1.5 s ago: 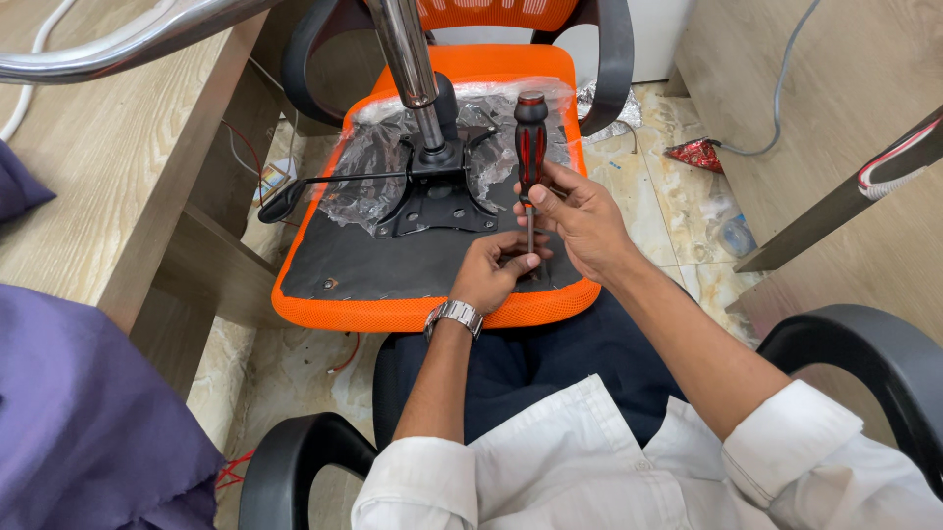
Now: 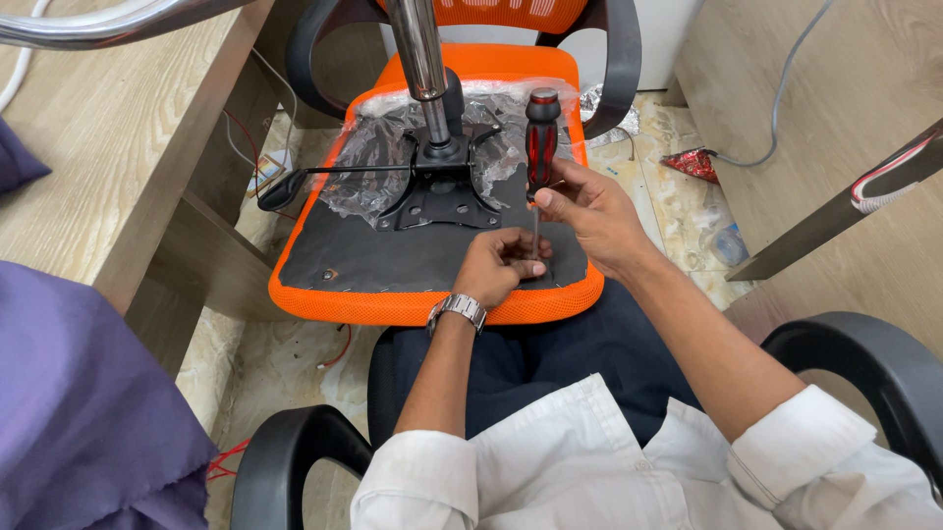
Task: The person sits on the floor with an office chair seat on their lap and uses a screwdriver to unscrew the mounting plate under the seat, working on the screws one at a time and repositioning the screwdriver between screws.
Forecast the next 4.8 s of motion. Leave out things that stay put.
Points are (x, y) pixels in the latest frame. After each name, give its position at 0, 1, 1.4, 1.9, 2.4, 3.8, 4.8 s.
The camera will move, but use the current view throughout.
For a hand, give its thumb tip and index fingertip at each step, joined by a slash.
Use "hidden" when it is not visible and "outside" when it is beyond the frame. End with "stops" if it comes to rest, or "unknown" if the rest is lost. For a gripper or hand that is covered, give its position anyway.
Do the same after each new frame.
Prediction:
red and black screwdriver: (539, 165) (562, 164) (545, 164) (559, 165) (558, 158) (568, 167) (568, 161)
left hand: (542, 269)/(548, 245) (549, 282)/(547, 257) (550, 278)/(541, 262) (548, 274)/(533, 261) (544, 261)/(548, 247) (543, 255)/(539, 241) (548, 276)/(545, 249)
right hand: (539, 195)/(529, 164) (543, 198)/(542, 165) (530, 202)/(531, 175) (541, 197)/(535, 184) (555, 184)/(534, 167) (549, 201)/(548, 160) (554, 182)/(551, 157)

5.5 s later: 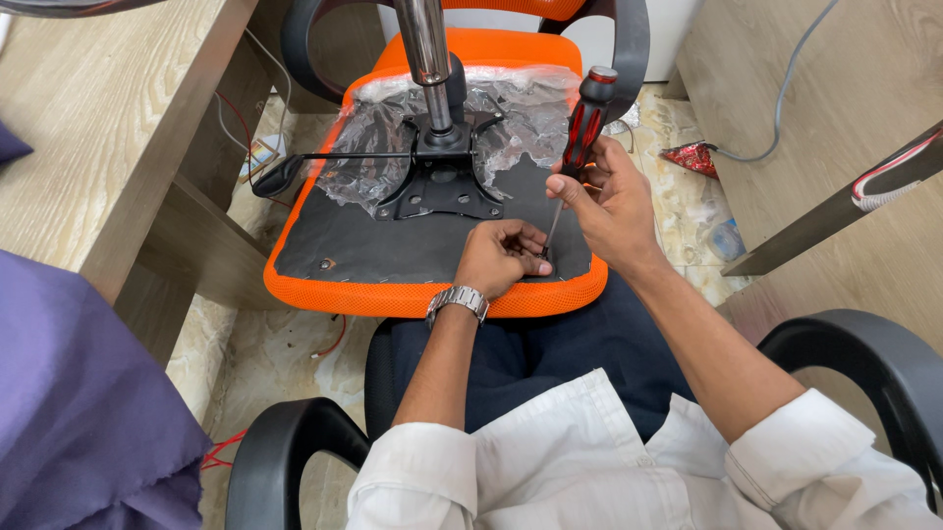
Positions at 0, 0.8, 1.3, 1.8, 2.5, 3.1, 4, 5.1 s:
red and black screwdriver: (576, 150) (559, 158) (570, 156) (548, 154) (569, 168) (564, 162) stops
left hand: (545, 270)/(544, 242) (546, 265)/(538, 248) (552, 275)/(540, 252) (547, 274)/(539, 257) (552, 276)/(546, 256) (548, 280)/(543, 261) (556, 283)/(531, 259) (553, 279)/(533, 260)
right hand: (553, 181)/(567, 144) (545, 191)/(550, 153) (542, 194)/(549, 158) (539, 197)/(542, 165) (541, 207)/(543, 163) (552, 196)/(545, 162) (541, 198)/(547, 153) (546, 202)/(547, 156)

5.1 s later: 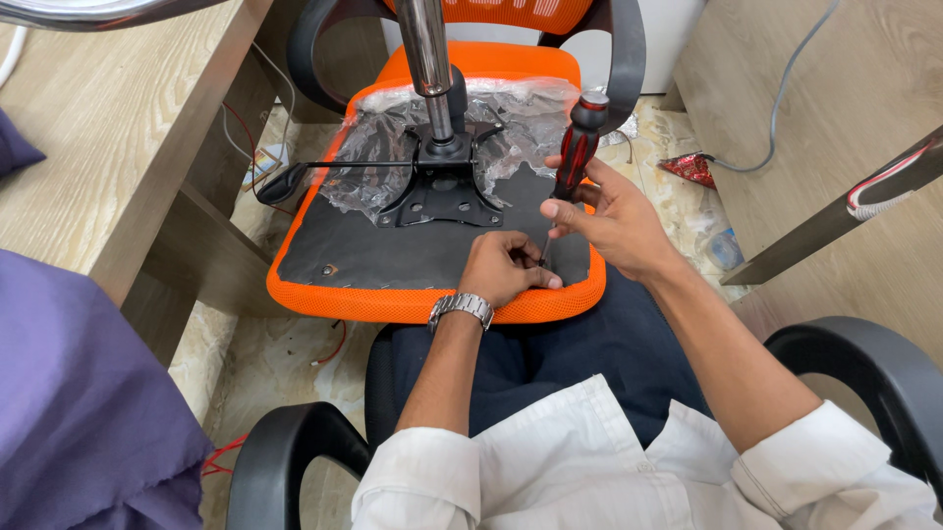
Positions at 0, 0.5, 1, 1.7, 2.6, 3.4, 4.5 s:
left hand: (555, 285)/(534, 266) (557, 284)/(538, 265) (557, 284)/(537, 264) (559, 275)/(546, 260) (554, 275)/(545, 256) (553, 280)/(536, 264) (540, 268)/(545, 253)

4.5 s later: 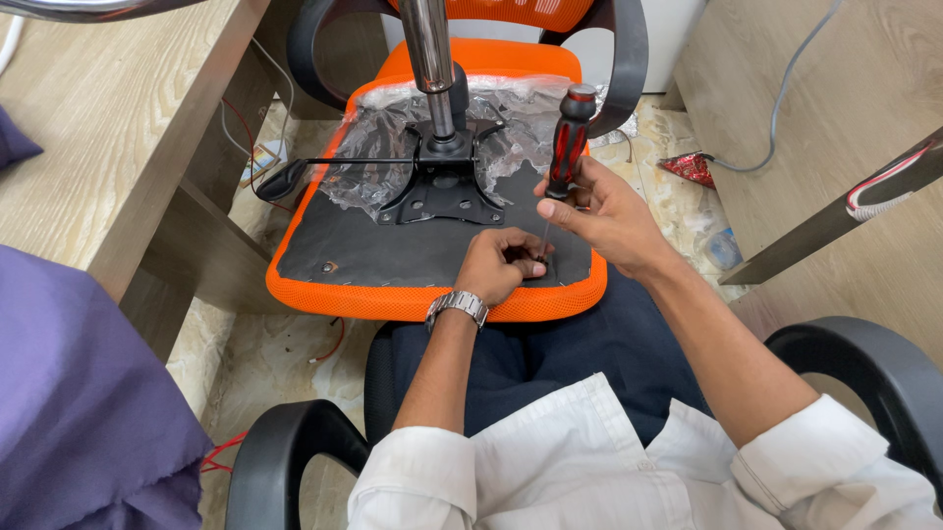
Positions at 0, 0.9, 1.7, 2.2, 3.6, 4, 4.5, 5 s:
left hand: (540, 269)/(546, 254) (548, 251)/(546, 239) (551, 251)/(543, 242) (550, 259)/(543, 246) (546, 243)/(550, 238) stops
right hand: (545, 210)/(548, 181) (553, 195)/(550, 171) (562, 177)/(548, 170) (557, 184)/(547, 174) (565, 179)/(542, 173) (562, 180)/(542, 175) (574, 170)/(540, 172) (566, 173)/(543, 170)

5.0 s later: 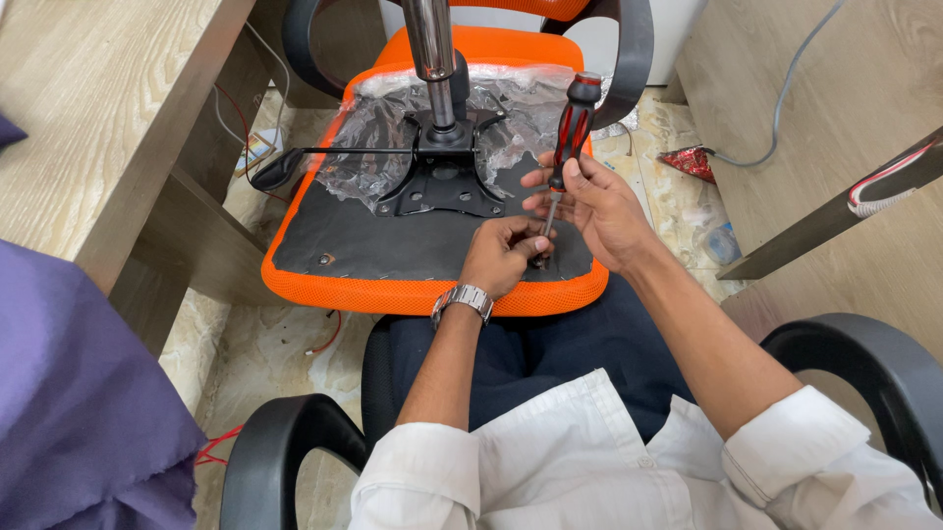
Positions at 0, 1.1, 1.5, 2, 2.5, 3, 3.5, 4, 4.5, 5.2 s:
red and black screwdriver: (567, 150) (557, 154) (566, 154) (569, 155) (572, 154) (569, 159) (573, 159) stops
right hand: (572, 166)/(548, 163) (566, 172)/(550, 161) (570, 178)/(555, 153) (566, 183)/(555, 151) (563, 186)/(556, 155) (554, 194)/(555, 161) (553, 194)/(558, 167) (559, 196)/(564, 166) (555, 197)/(559, 175) (570, 196)/(564, 169)

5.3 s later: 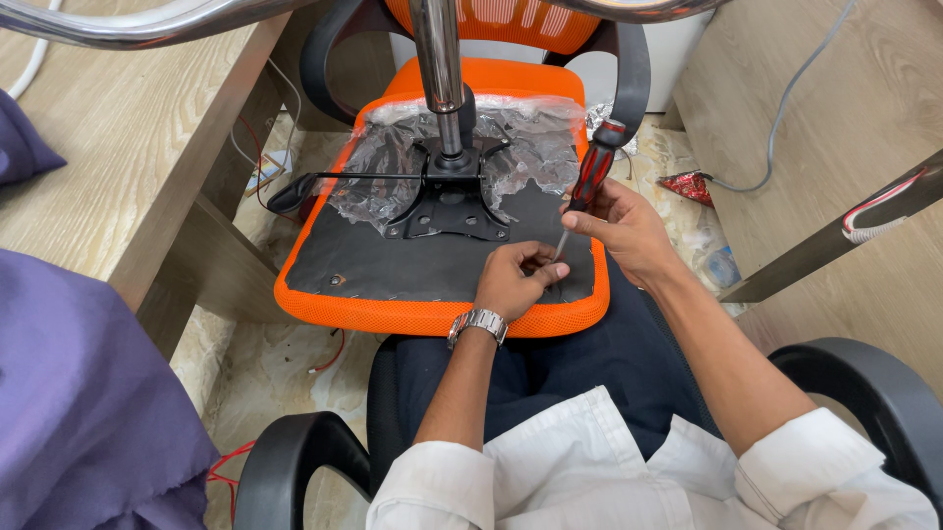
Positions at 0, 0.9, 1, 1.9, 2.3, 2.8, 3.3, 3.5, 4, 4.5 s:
red and black screwdriver: (585, 187) (579, 181) (583, 181) (572, 183) (571, 177) (565, 182) (563, 186) (565, 187) (568, 189) (573, 189)
right hand: (566, 219)/(568, 193) (576, 202)/(569, 185) (563, 208)/(566, 182) (566, 213)/(559, 183) (569, 211)/(562, 184) (566, 214)/(558, 184) (561, 217)/(552, 180) stops

